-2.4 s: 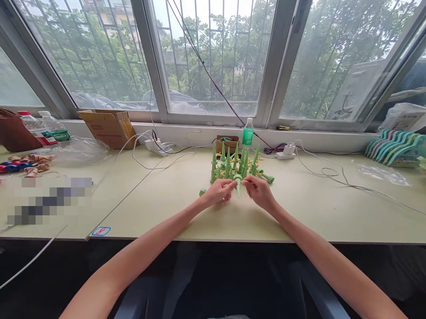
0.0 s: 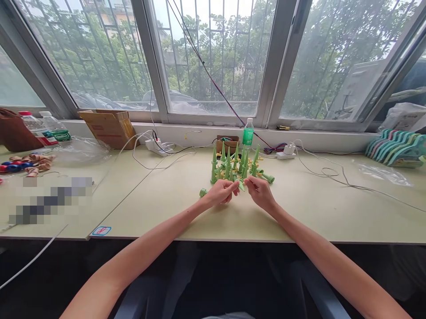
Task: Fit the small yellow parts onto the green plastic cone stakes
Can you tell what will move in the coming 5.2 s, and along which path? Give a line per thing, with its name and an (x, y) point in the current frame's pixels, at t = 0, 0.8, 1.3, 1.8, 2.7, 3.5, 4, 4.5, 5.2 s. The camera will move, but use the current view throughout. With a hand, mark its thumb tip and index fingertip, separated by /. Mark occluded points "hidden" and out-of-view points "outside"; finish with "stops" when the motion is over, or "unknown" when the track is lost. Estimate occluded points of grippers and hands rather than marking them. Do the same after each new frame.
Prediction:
left hand: (240, 182)/(237, 196) (240, 189)/(241, 182) (235, 177)/(237, 194) (242, 191)/(238, 195) (239, 181)/(237, 196) (241, 191)/(242, 184) (237, 179)/(238, 194) (242, 189)/(239, 193) (240, 187)/(240, 186)

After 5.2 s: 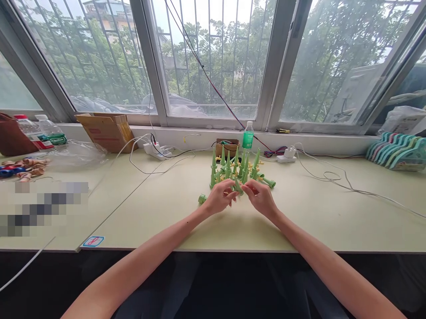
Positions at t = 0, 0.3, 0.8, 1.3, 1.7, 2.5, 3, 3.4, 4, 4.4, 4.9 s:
green plastic cone stake: (238, 186) (234, 188) (233, 190) (233, 190) (233, 190) (236, 195) stops
small yellow plastic part: hidden hidden hidden hidden hidden (241, 198) (242, 195) (244, 188) (241, 194) (244, 188) (246, 183)
left hand: (242, 192)/(241, 191) (240, 192)/(242, 192) (238, 193)/(242, 193) (238, 194)/(240, 195) (236, 194)/(238, 193) (229, 197)/(232, 196) (230, 198)/(229, 201) (235, 191)/(233, 191) (241, 198)/(240, 198) (241, 195)/(233, 190) (241, 198)/(236, 198)
right hand: (243, 187)/(246, 193) (241, 192)/(241, 192) (240, 194)/(240, 199) (241, 195)/(241, 201) (240, 194)/(241, 199) (240, 199)/(245, 203) (241, 192)/(246, 200) (246, 187)/(252, 199) (241, 195)/(243, 204) (244, 189)/(247, 197) (248, 184)/(248, 188)

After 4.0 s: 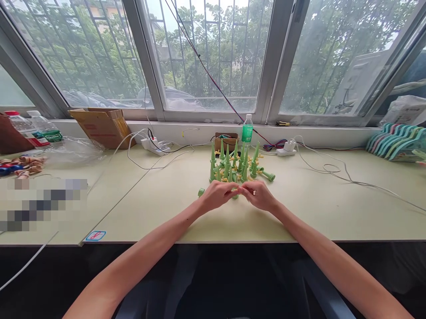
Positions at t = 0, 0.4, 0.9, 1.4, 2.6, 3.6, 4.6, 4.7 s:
green plastic cone stake: (235, 191) (235, 191) (235, 189) (230, 177) stops
small yellow plastic part: (240, 188) (243, 182) (245, 177) (243, 181) (242, 181) stops
left hand: (240, 192)/(239, 192) (240, 188)/(232, 184) (240, 192)/(235, 191) (234, 179)/(232, 180) (237, 183)/(233, 184) stops
right hand: (239, 189)/(242, 197) (243, 183)/(246, 190) (247, 177)/(247, 182) (245, 181)/(248, 189) (244, 180)/(247, 191) (244, 180)/(245, 190) (241, 185)/(242, 185) (241, 184)/(243, 189)

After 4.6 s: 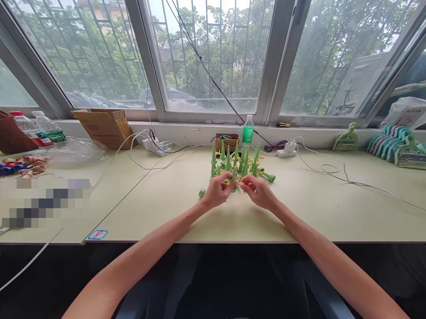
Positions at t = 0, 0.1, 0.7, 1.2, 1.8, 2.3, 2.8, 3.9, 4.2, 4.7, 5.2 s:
green plastic cone stake: (234, 178) (234, 178) (234, 178) (235, 180) (234, 180) (234, 180) (234, 180) (234, 182) (235, 181) (248, 174) (248, 174)
green plastic cone stake: (202, 193) (202, 193) (202, 193) (202, 193) (202, 193) (202, 193) (202, 193) (202, 193) (202, 193) (202, 193) (211, 197)
left hand: (238, 183)/(233, 184) (238, 185)/(234, 185) (238, 183)/(234, 185) (238, 185)/(234, 186) (239, 186)/(235, 186) (239, 186)/(235, 186) (239, 184)/(236, 182) (240, 185)/(238, 184) (239, 185)/(238, 185) (228, 186)/(227, 189) (211, 200)/(209, 201)
right hand: (241, 185)/(242, 186) (242, 185)/(244, 190) (240, 188)/(242, 186) (243, 183)/(246, 193) (243, 183)/(246, 194) (242, 184)/(245, 192) (241, 186)/(243, 190) (241, 187)/(247, 192) (241, 186)/(249, 193) (254, 177)/(257, 184) (251, 180)/(254, 187)

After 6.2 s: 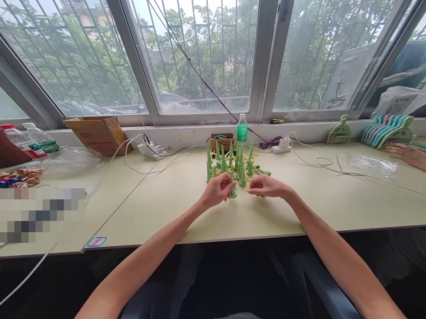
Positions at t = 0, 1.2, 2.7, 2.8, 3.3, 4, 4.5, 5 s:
small yellow plastic part: (249, 191) (239, 194) (237, 183) (239, 182) stops
right hand: (249, 193)/(254, 196) (241, 195)/(246, 196) (238, 182)/(247, 191) (238, 180)/(248, 189) (243, 178)/(244, 184) (241, 177)/(249, 186) (241, 180)/(243, 188) (241, 177)/(247, 189)

